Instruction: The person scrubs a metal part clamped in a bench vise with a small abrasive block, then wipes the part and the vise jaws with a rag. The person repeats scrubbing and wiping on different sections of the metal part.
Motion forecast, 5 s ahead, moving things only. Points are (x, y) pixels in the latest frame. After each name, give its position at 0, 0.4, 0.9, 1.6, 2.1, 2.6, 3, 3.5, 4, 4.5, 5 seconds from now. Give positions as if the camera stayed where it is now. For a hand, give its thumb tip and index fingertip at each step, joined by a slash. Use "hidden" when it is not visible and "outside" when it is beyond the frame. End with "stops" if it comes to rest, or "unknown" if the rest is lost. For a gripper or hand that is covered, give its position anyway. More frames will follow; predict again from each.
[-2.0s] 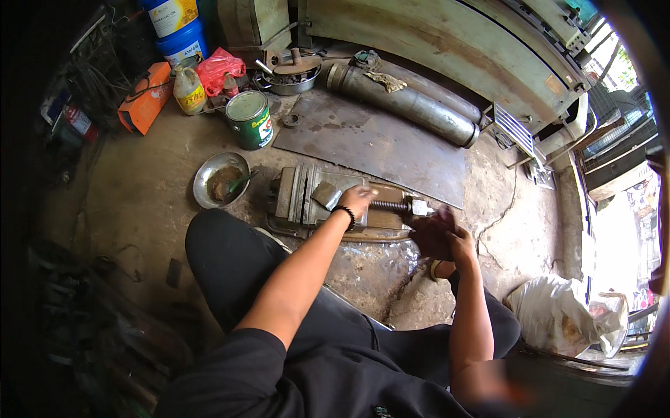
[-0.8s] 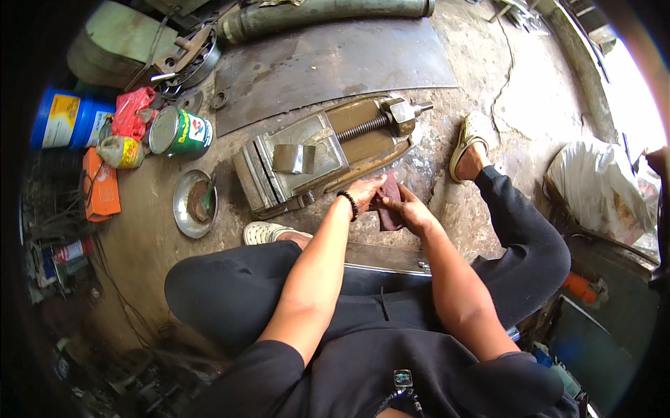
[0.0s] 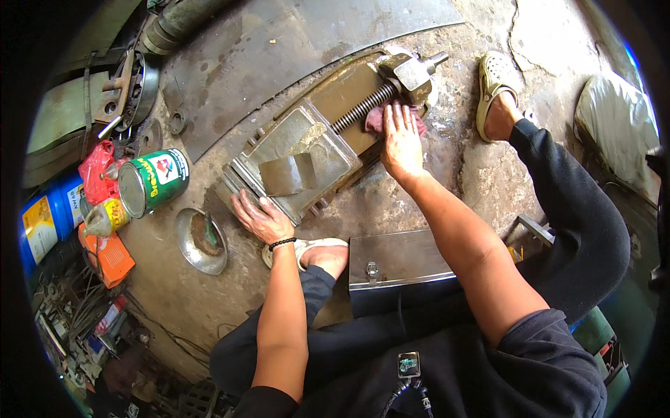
maroon rag: (385, 119) (382, 153) (396, 113) (410, 118) (386, 115) (376, 169) (403, 144) (393, 116) (361, 138) (400, 130) (357, 136)
right hand: (390, 140)/(387, 108) (396, 172)/(372, 154) (393, 137)/(399, 105) (414, 141)/(416, 106) (385, 133)/(390, 106) (391, 172)/(382, 168) (405, 139)/(405, 130) (385, 136)/(400, 108) (377, 145)/(356, 127) (409, 141)/(392, 123) (368, 149)/(349, 134)

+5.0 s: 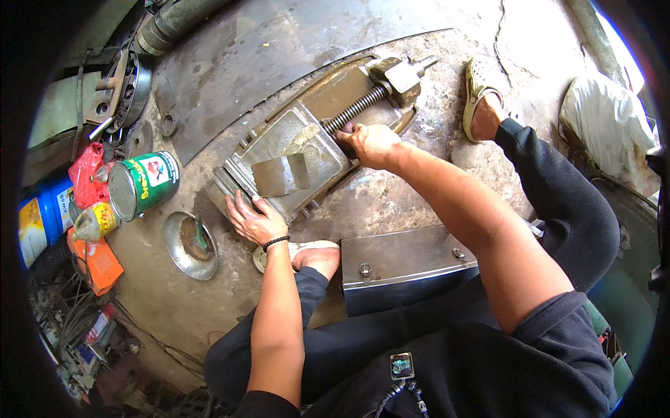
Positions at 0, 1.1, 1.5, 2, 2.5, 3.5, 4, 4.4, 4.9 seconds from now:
maroon rag: (348, 138) (356, 146) (387, 130) (357, 150) (389, 123) (378, 77) (317, 98) (313, 100) (347, 67)
right hand: (358, 151)/(339, 136) (374, 161)/(348, 148) (400, 151)/(389, 119) (372, 167)/(346, 147) (397, 141)/(391, 108) (384, 85)/(366, 60) (319, 100)/(309, 94) (317, 102)/(313, 97) (341, 77)/(342, 66)

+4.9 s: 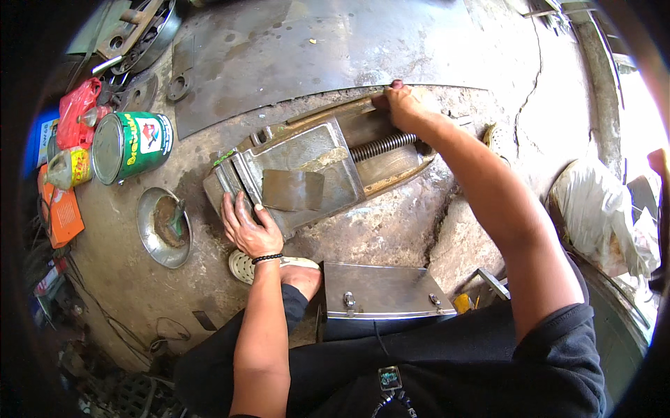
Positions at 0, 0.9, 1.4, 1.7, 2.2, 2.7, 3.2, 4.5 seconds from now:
maroon rag: (387, 97) (401, 77) (357, 134) (349, 139) (366, 67) (346, 136) (347, 112) (347, 138)
left hand: (257, 204)/(241, 191) (258, 201)/(242, 187) (250, 207)/(235, 195) (250, 207)/(233, 198) stops
right hand: (380, 106)/(382, 94) (424, 98)/(403, 91) (377, 137)/(358, 144) (370, 136)/(365, 135) (383, 76)/(363, 74) (363, 128)/(361, 123) (378, 118)/(342, 111) (369, 138)/(352, 139)

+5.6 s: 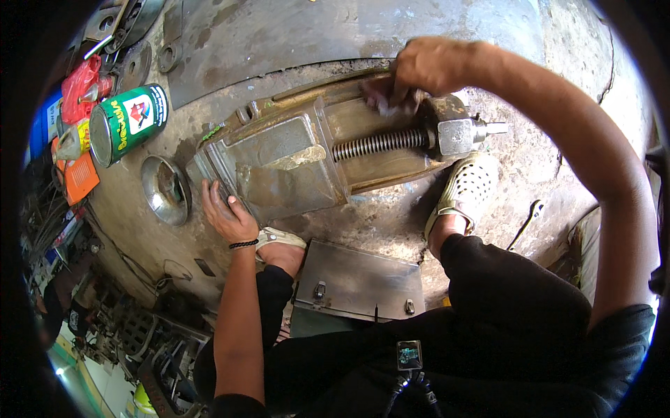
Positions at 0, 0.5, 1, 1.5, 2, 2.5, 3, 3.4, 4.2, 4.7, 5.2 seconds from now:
maroon rag: (389, 94) (378, 46) (388, 110) (384, 110) (343, 141) (405, 48) (527, 95) (464, 175) (398, 171) (387, 218) (397, 174)
dark abrasive sheet with pale strip: (267, 186) (267, 186) (267, 186) (270, 185) (279, 183) (226, 75) (252, 40) (244, 42) stops
left hand: (230, 194)/(215, 180) (231, 195)/(218, 180) (228, 189)/(211, 172) (274, 189)/(258, 163) (276, 187)/(264, 166) (226, 88)/(207, 71) (249, 47)/(240, 22) (273, 129)/(243, 105) (124, 328)/(92, 316) (153, 350)/(123, 352) (150, 367)/(115, 362)
right hand: (400, 86)/(395, 99) (406, 64)/(383, 66) (405, 103)/(397, 106) (415, 103)/(410, 101) (354, 128)/(331, 113) (425, 55)/(396, 46) (538, 96)/(535, 77) (463, 144)/(461, 115) (390, 162)/(413, 134) (391, 207)/(372, 183) (379, 170)/(377, 140)

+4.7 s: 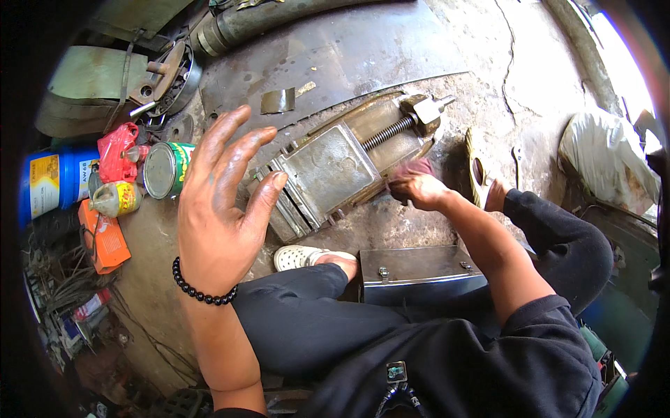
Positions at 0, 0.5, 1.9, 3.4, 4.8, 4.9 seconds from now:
maroon rag: (410, 176) (402, 152) (350, 83) stops
stained beige rag: hidden outside outside (316, 92) (336, 135) (337, 136)
left hand: (271, 175)/(266, 130) (253, 206)/(235, 157) (249, 221)/(230, 184) (188, 133)/(235, 122) (136, 237)/(131, 220) (139, 239)/(134, 222)
right hand: (412, 192)/(391, 180) (393, 173)/(383, 151) (308, 262)/(293, 251) (261, 57)/(250, 55) (316, 167)/(321, 119) (310, 165)/(310, 132)

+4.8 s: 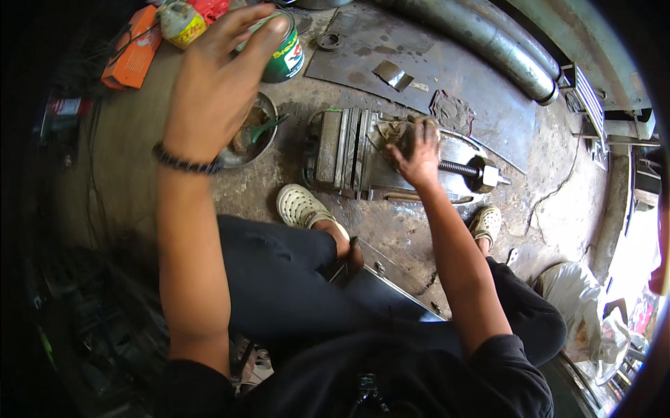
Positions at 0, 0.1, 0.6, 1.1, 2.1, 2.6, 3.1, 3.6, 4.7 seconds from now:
stained beige rag: (408, 137) (407, 137) (418, 150) (418, 142) (363, 183) (365, 172) (353, 122) (336, 125) (365, 184)
left hand: (293, 31)/(285, 18) (291, 37)/(282, 23) (334, 36)/(332, 11) (265, 55)/(266, 31) (293, 52)/(278, 21) (279, 51)/(260, 27) (264, 54)/(250, 29) (257, 50)/(248, 31) (324, 63)/(309, 38)
right hand: (392, 146)/(426, 117) (384, 140)/(404, 118) (393, 160)/(402, 140) (398, 153)/(408, 133) (352, 202)/(341, 184) (337, 176)/(330, 155) (323, 138)/(318, 116) (316, 141)/(316, 117) (366, 204)/(363, 186)

